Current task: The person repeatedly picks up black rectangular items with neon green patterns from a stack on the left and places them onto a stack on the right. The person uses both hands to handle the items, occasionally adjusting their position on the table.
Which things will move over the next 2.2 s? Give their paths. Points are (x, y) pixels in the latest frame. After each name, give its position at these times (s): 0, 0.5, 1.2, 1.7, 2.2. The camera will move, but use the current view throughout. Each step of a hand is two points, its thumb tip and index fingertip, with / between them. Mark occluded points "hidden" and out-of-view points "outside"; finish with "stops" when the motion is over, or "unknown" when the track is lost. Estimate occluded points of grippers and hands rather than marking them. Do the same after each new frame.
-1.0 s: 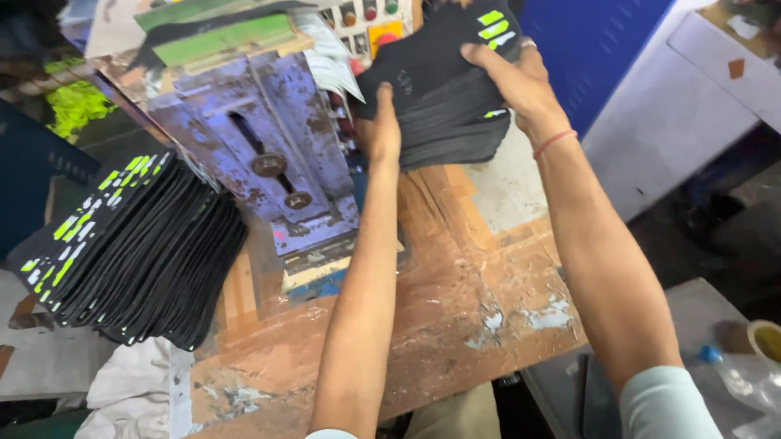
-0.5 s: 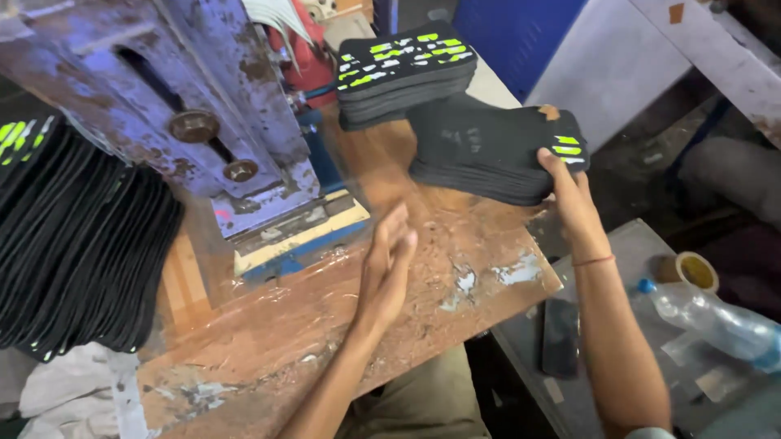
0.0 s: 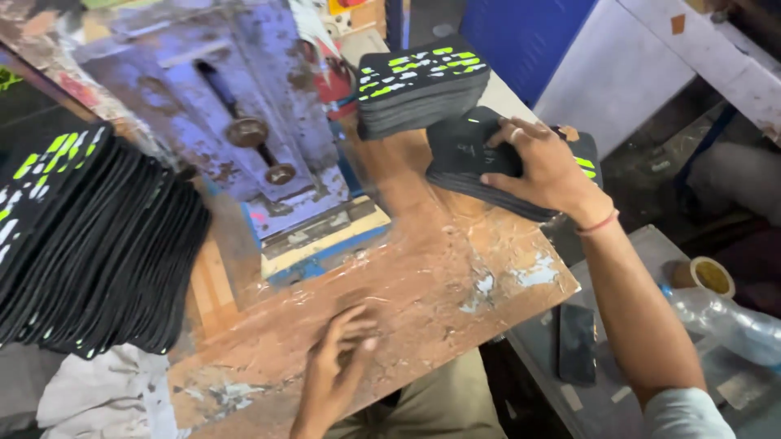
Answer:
black fabric piece with neon green and white pattern: hidden (510, 104) (489, 181) (490, 23) hidden
black fabric piece with neon green and white pattern: hidden hidden hidden outside (254, 318)
left hand: (372, 342)/(364, 308) (349, 337)/(333, 310) (54, 21)/outside outside (209, 385)/(189, 363)
right hand: (489, 180)/(499, 137) (530, 88)/(537, 91) (510, 156)/(519, 143) (539, 17)/(544, 19) unknown

